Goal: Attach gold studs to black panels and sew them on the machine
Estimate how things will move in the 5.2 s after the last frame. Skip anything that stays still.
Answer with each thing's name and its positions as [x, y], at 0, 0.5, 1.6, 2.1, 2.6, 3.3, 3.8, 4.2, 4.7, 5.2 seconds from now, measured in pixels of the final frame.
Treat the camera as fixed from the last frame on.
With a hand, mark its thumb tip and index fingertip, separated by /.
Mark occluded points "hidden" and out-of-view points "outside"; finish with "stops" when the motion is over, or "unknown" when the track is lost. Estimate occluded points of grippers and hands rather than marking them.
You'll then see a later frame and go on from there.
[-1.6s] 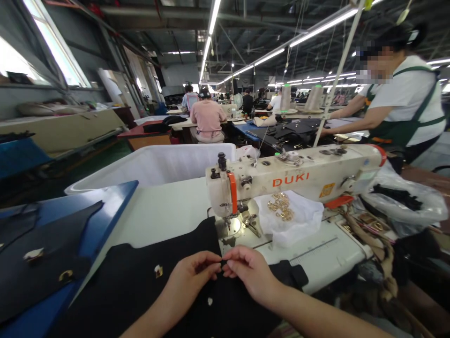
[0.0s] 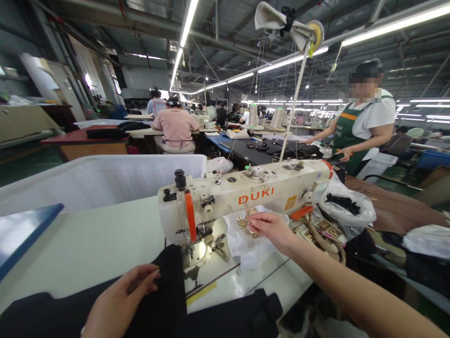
small black loop strip: [159, 271] [159, 273] [167, 288] [163, 291] [161, 293] [158, 301] [163, 295] [166, 293] [168, 286] [172, 290]
gold D-ring: [248, 221] [245, 234] [170, 285] [166, 289] [169, 287] [164, 298] [165, 294] [168, 290] [172, 283] [175, 288]
left hand: [158, 272]/[155, 271] [157, 274]/[154, 273] [164, 289]/[167, 286] [165, 290]/[158, 287] [167, 292]/[168, 289] [161, 301]/[161, 298] [162, 296]/[158, 298] [162, 296]/[166, 293] [162, 292]/[165, 284] [170, 292]/[170, 291]
right hand: [248, 219]/[245, 220] [251, 239]/[245, 237] [170, 282]/[174, 278] [165, 290]/[170, 284] [165, 289]/[173, 284] [161, 299]/[170, 294] [166, 298]/[168, 297] [170, 299]/[168, 297] [173, 289]/[177, 286] [176, 291]/[177, 292]

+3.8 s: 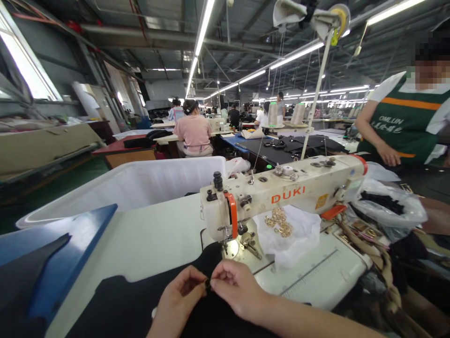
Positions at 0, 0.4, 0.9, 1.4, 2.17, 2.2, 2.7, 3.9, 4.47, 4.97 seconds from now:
black panel with gold clasp: [204, 317] [204, 317] [204, 317] [204, 317] [204, 317] [204, 317] [204, 317] outside outside outside
small black loop strip: [208, 284] [211, 282] [212, 276] [216, 280] [216, 277] [216, 276] [216, 277] [223, 273] [225, 270] [227, 266]
gold D-ring: [210, 283] [212, 279] [215, 273] [217, 278] [215, 276] [215, 275] [214, 277] [218, 272] hidden hidden
left hand: [208, 285]/[204, 286] [208, 285]/[209, 282] [209, 280]/[209, 274] [215, 281]/[213, 280] [215, 281]/[217, 279] [215, 281]/[216, 279] [215, 281]/[216, 283] [214, 291]/[213, 260] [222, 272]/[224, 275] [222, 273]/[226, 275]
right hand: [211, 286]/[213, 286] [215, 288]/[213, 286] [217, 279]/[219, 276] [219, 281]/[220, 282] [218, 280]/[218, 276] [218, 280]/[218, 276] [219, 280]/[218, 278] [224, 272]/[224, 276] [227, 269]/[226, 278] [229, 264]/[228, 272]

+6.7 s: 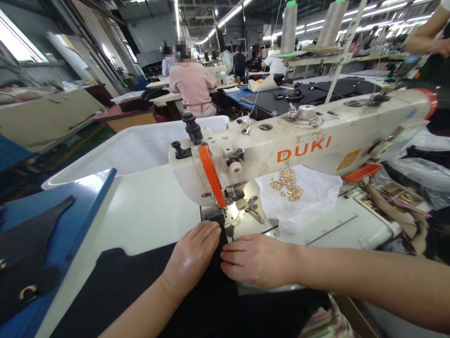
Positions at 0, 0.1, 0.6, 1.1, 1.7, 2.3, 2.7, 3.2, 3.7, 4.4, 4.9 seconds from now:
black panel with gold clasp: [204, 305] [204, 306] [204, 306] [205, 305] [207, 304] [208, 308] [208, 308] [206, 307] [213, 291] [214, 287] [214, 283]
small black loop strip: hidden hidden hidden hidden [222, 235] [223, 234] [222, 233] [222, 237] [226, 226] [227, 223] [226, 222]
left hand: [216, 239]/[223, 234] [216, 239]/[223, 235] [217, 239]/[222, 234] [217, 240]/[222, 234] [220, 239]/[223, 233] [218, 238]/[224, 233] [217, 239]/[224, 231] [219, 241]/[226, 232] [225, 228]/[231, 223] [224, 224]/[228, 221] [223, 223]/[227, 220]
right hand: [233, 276]/[228, 272] [234, 276]/[227, 272] [234, 276]/[227, 272] [233, 277]/[227, 272] [228, 254]/[227, 250] [228, 249]/[229, 246] [228, 249]/[229, 246] [229, 262]/[226, 258] [235, 243]/[234, 243] [235, 238]/[234, 238] [233, 237]/[234, 236]

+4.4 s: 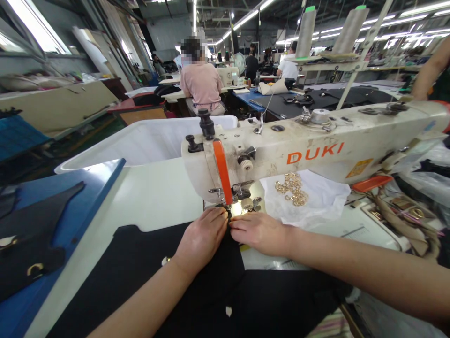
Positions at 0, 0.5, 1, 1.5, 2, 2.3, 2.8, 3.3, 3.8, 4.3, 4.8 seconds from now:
right hand: [236, 237]/[235, 237] [235, 236]/[235, 235] [234, 237]/[235, 237] [236, 246]/[234, 247] [235, 245]/[235, 246] [235, 245]/[235, 246] [235, 243]/[235, 243] [235, 236]/[234, 238] stops

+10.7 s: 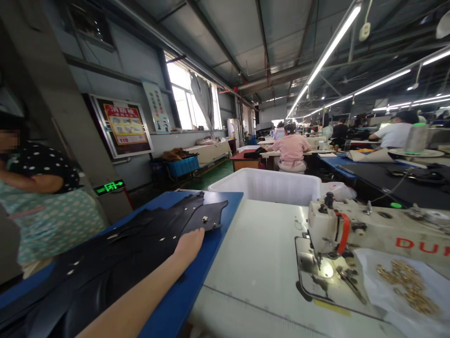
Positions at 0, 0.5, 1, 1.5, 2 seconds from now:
black panel with gold clasp and ring: [158, 249] [138, 253] [155, 256] [234, 259] [238, 269]
left hand: [198, 236]/[202, 236] [185, 223]/[188, 224] [195, 233]/[202, 234] [259, 292]/[254, 297] [224, 238]/[226, 233]

